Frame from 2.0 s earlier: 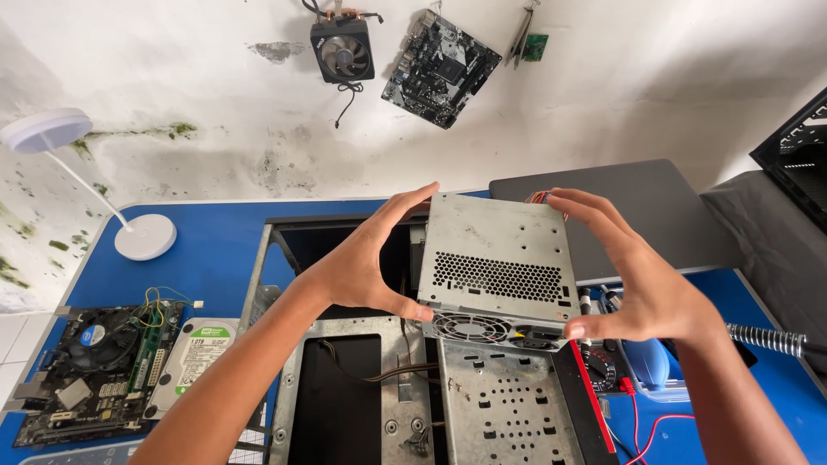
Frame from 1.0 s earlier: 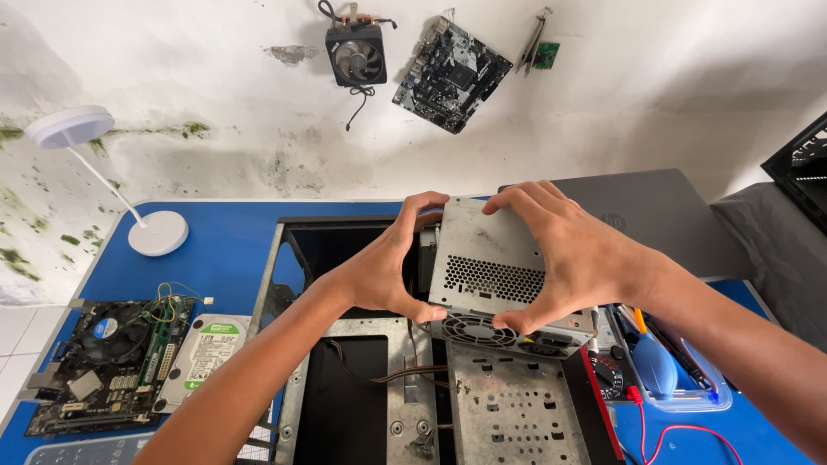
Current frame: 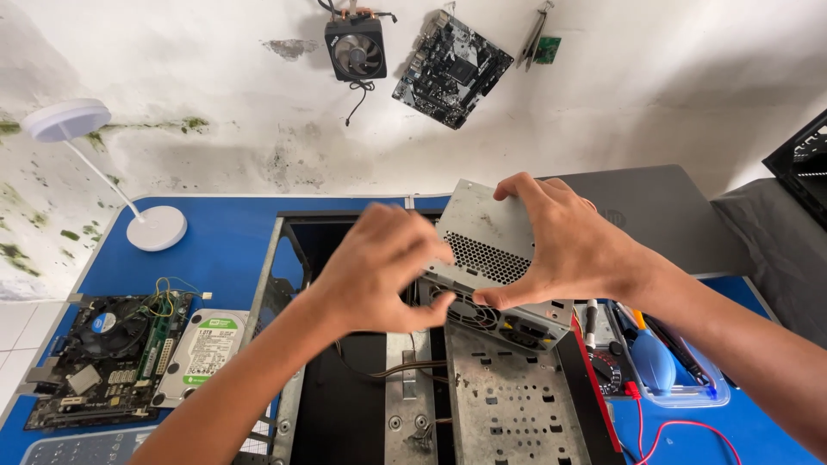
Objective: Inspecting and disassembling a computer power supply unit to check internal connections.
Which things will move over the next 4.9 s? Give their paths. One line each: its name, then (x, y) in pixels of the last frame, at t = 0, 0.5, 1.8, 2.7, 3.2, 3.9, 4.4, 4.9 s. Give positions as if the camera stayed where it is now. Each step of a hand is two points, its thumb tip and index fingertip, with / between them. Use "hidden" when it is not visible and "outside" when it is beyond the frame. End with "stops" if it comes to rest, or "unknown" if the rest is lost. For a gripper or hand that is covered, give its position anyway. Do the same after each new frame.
gray perforated metal power supply cover: (501, 243) (497, 242) (515, 253) (510, 251) stops
left hand: (450, 294)/(444, 263) (486, 310)/(467, 303) (551, 340)/(593, 226) (603, 268)/(510, 193) (597, 259)/(511, 211) (604, 255)/(521, 194) (601, 313)/(514, 202) (577, 310)/(518, 204)
right hand: (482, 305)/(498, 201) (491, 304)/(499, 203) (565, 292)/(550, 249) (550, 269)/(535, 273) (545, 278)/(540, 276) (555, 289)/(542, 288) (536, 294)/(551, 291) (542, 308)/(552, 291)

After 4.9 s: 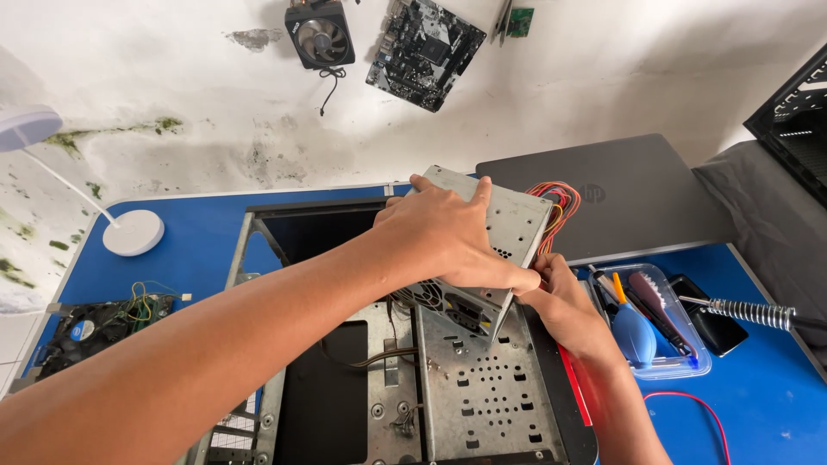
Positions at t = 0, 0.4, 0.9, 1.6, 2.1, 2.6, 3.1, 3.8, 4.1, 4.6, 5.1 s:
gray perforated metal power supply cover: (476, 232) (474, 230) (463, 232) (460, 227) (456, 228) (456, 226) (456, 226) (463, 205) stops
power supply base with fan, circuit board and wires: (470, 292) (468, 293) (459, 284) (449, 279) (446, 281) (447, 280) (446, 281) (448, 272) stops
left hand: (534, 286)/(479, 181) (546, 281)/(476, 186) (468, 325)/(474, 302) (475, 338)/(474, 313) (468, 323)/(476, 314) (468, 324)/(473, 314) (468, 325)/(476, 311) (466, 322)/(469, 312) (466, 320)/(471, 309) (471, 321)/(468, 310) (489, 346)/(482, 297)
right hand: (519, 287)/(531, 269) (513, 276)/(550, 257) (504, 326)/(560, 207) (475, 312)/(493, 183) (472, 311)/(489, 196) (472, 309)/(489, 196) (484, 321)/(496, 196) (488, 285)/(514, 187) (494, 282)/(515, 189) (491, 287)/(510, 186) (488, 280)/(510, 177)

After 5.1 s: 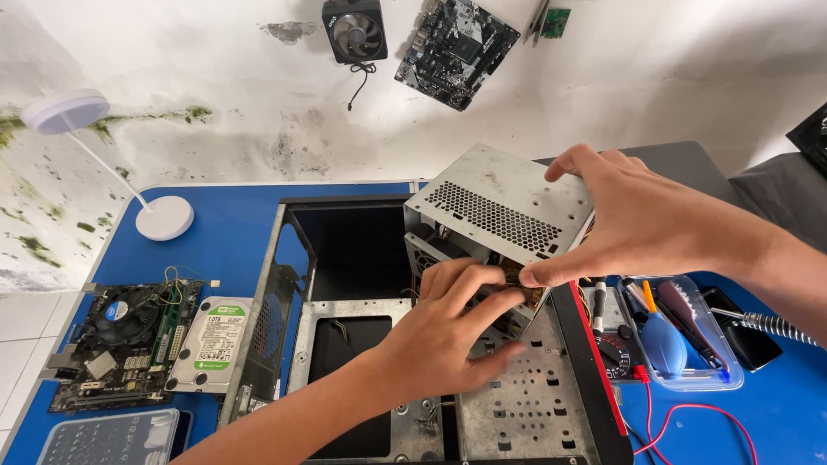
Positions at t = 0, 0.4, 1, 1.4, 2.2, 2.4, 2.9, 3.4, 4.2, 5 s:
gray perforated metal power supply cover: (501, 199) (496, 195) (497, 198) (494, 195) (494, 193) (491, 189) (531, 140) (529, 88) (500, 124) (527, 171)
power supply base with fan, circuit board and wires: (483, 267) (482, 265) (493, 263) (493, 264) (492, 259) (489, 261) (513, 269) (483, 280) stops
left hand: (525, 348)/(519, 299) (529, 340)/(513, 313) (537, 291)/(526, 293) (538, 281)/(512, 305) (544, 290)/(501, 319) (541, 303)/(496, 321) (538, 313)/(528, 257) (461, 207)/(437, 173) (424, 115)/(431, 119) (412, 104)/(464, 154)
right hand: (528, 281)/(550, 179) (517, 265)/(544, 179) (516, 208)/(560, 164) (520, 167)/(519, 196) (540, 162)/(518, 171) (535, 160)/(515, 168) (596, 109)/(580, 99) (615, 99)/(607, 81) (524, 340)/(521, 323) (545, 290)/(644, 155)

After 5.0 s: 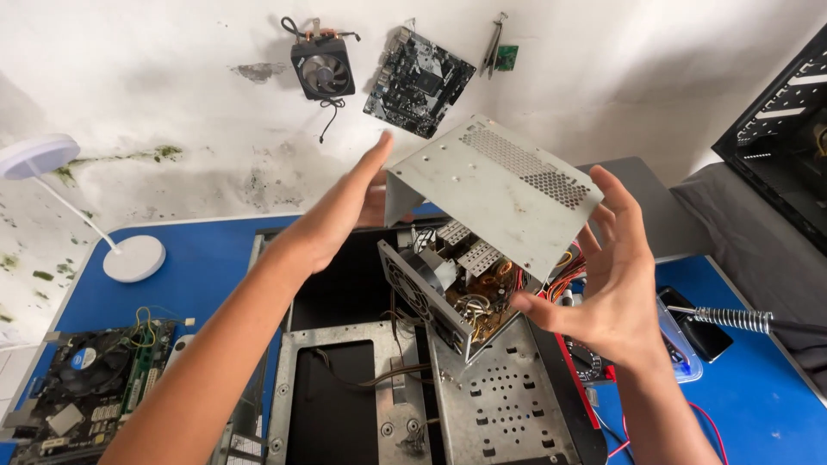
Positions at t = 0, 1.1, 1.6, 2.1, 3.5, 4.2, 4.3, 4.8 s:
gray perforated metal power supply cover: (494, 191) (486, 215) (475, 223) (473, 232) (491, 220) stops
left hand: (388, 138)/(437, 179) (362, 222)/(397, 264) (402, 193)/(405, 236) (398, 198)/(413, 226) (429, 188)/(441, 223) stops
right hand: (520, 296)/(591, 172) (546, 325)/(571, 183) (525, 329)/(564, 191) (523, 354)/(582, 185) (544, 271)/(544, 264) (560, 269)/(547, 265) stops

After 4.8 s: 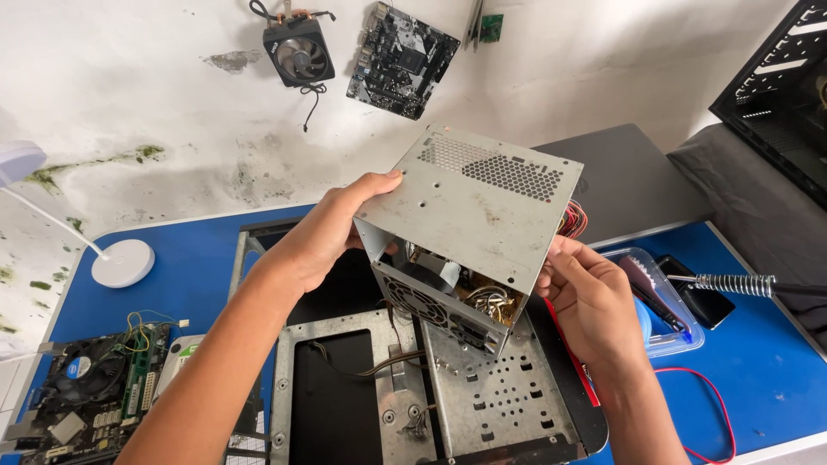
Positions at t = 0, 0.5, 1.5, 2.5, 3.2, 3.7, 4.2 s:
left hand: (403, 169)/(421, 207) (406, 170)/(418, 209) (408, 159)/(423, 204) (347, 180)/(356, 181) (490, 353)/(494, 283) (497, 346)/(506, 328) (496, 350)/(502, 334)
right hand: (549, 249)/(535, 243) (547, 253)/(533, 249) (540, 269)/(536, 233) (526, 292)/(516, 233) (529, 282)/(526, 241) (527, 281)/(529, 244) (525, 282)/(531, 246)

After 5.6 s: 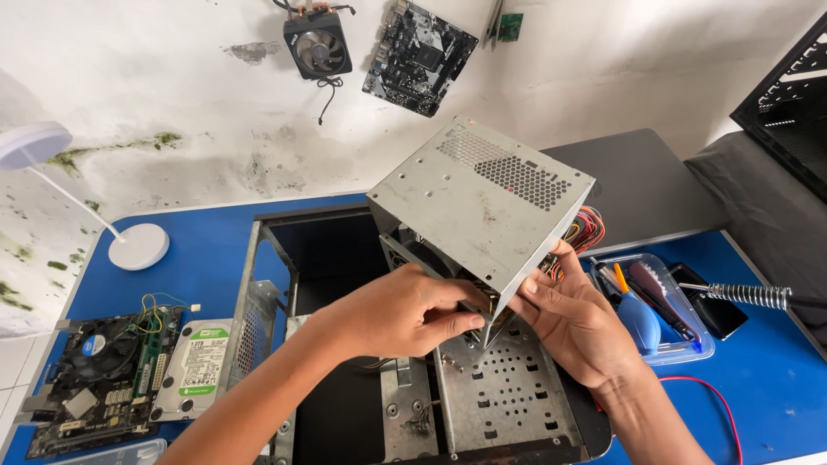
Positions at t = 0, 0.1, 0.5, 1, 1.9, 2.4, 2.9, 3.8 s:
left hand: (478, 323)/(486, 322) (475, 324)/(485, 326) (477, 327)/(487, 317) (485, 336)/(495, 323) (484, 341)/(491, 320) (485, 337)/(494, 316) (491, 334)/(492, 309) (538, 315)/(506, 276)
right hand: (527, 287)/(541, 252) (526, 288)/(541, 251) (527, 288)/(542, 253) (523, 292)/(516, 259) (512, 303)/(505, 272) (509, 306)/(504, 262) (513, 300)/(499, 271) (569, 255)/(581, 215)

